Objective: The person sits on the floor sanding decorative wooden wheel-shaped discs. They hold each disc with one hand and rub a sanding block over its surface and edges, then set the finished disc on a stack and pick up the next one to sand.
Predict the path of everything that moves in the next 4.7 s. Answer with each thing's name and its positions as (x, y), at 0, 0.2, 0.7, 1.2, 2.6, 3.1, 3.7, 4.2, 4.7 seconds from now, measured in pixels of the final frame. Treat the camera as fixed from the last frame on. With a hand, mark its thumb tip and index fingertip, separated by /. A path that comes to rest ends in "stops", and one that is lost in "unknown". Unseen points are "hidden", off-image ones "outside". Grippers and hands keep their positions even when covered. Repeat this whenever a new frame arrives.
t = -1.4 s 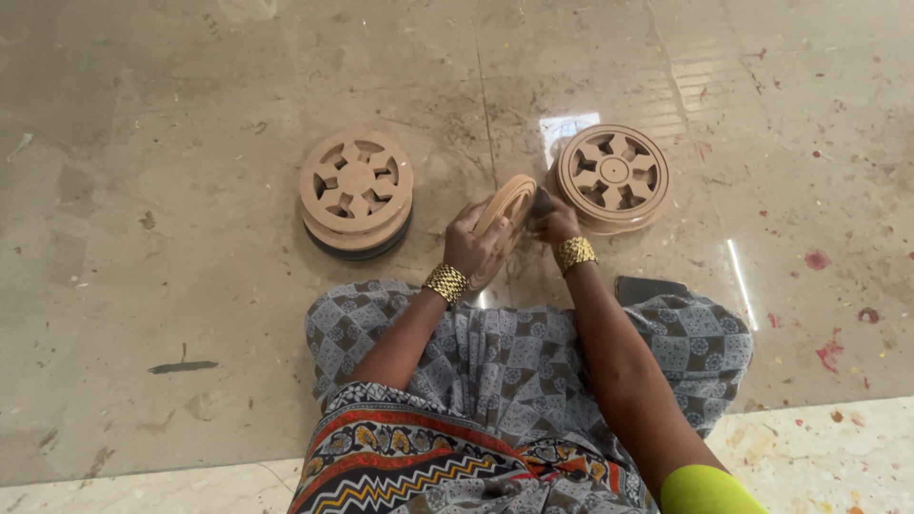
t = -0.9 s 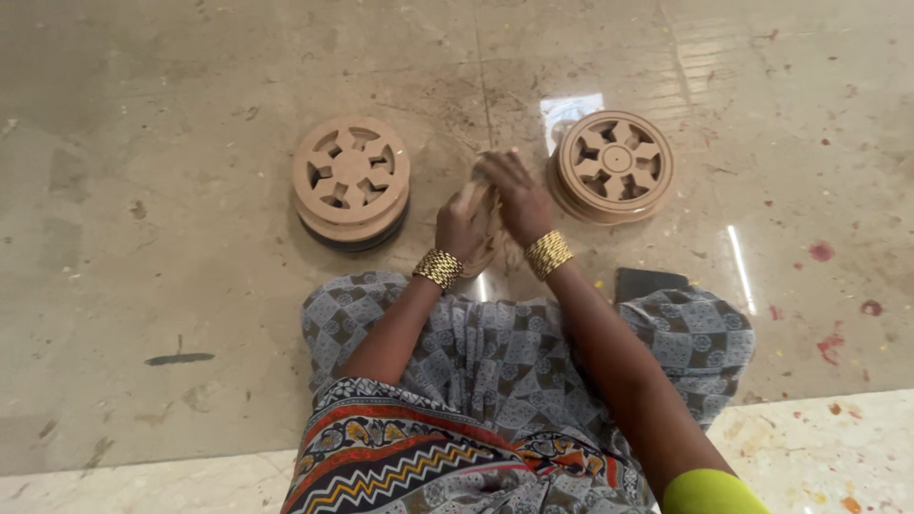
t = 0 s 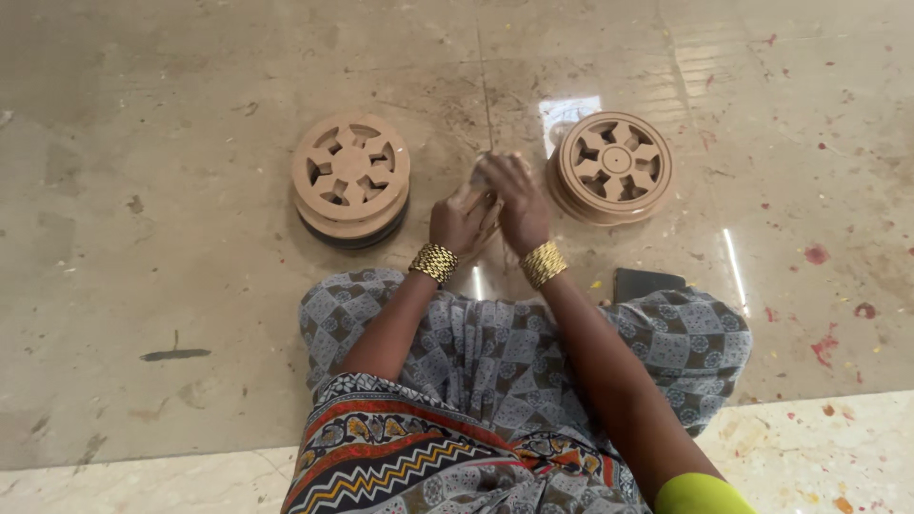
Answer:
dark sandpaper piece: (483, 174) (529, 172) (507, 168) (500, 169) (517, 186) (524, 182) (523, 179) (525, 182) (488, 194)
left hand: (494, 195)/(480, 188) (486, 203)/(478, 195) (487, 169)/(474, 175) (472, 170)/(467, 181) (454, 179)/(457, 185) (469, 183)/(470, 187) (475, 180)/(474, 185) (474, 181)/(474, 186) (458, 175)/(472, 195)
right hand: (501, 183)/(477, 160) (533, 175)/(517, 149) (505, 172)/(510, 139) (501, 185)/(505, 149) (531, 173)/(521, 157) (527, 179)/(523, 164) (531, 178)/(516, 161) (535, 183)/(520, 163) (502, 194)/(483, 188)

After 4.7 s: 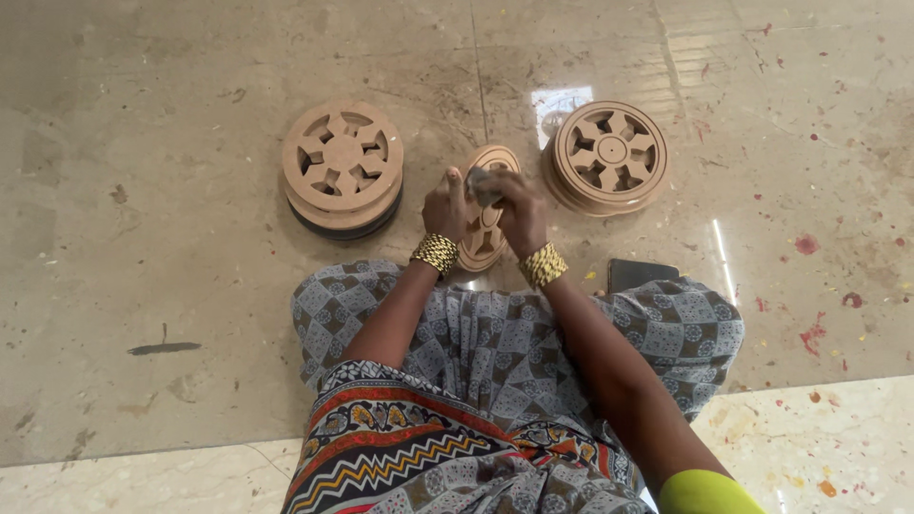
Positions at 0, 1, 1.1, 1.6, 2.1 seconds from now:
dark sandpaper piece: (484, 184) (528, 174) (524, 166) (492, 191) (523, 202)
left hand: (453, 165)/(467, 185) (462, 163)/(467, 169) (458, 158)/(462, 155) (429, 147)/(471, 150) (462, 141)/(469, 154)
right hand: (499, 184)/(479, 178) (537, 172)/(528, 156) (533, 162)/(522, 146) (506, 194)/(495, 179) (525, 185)/(506, 180)

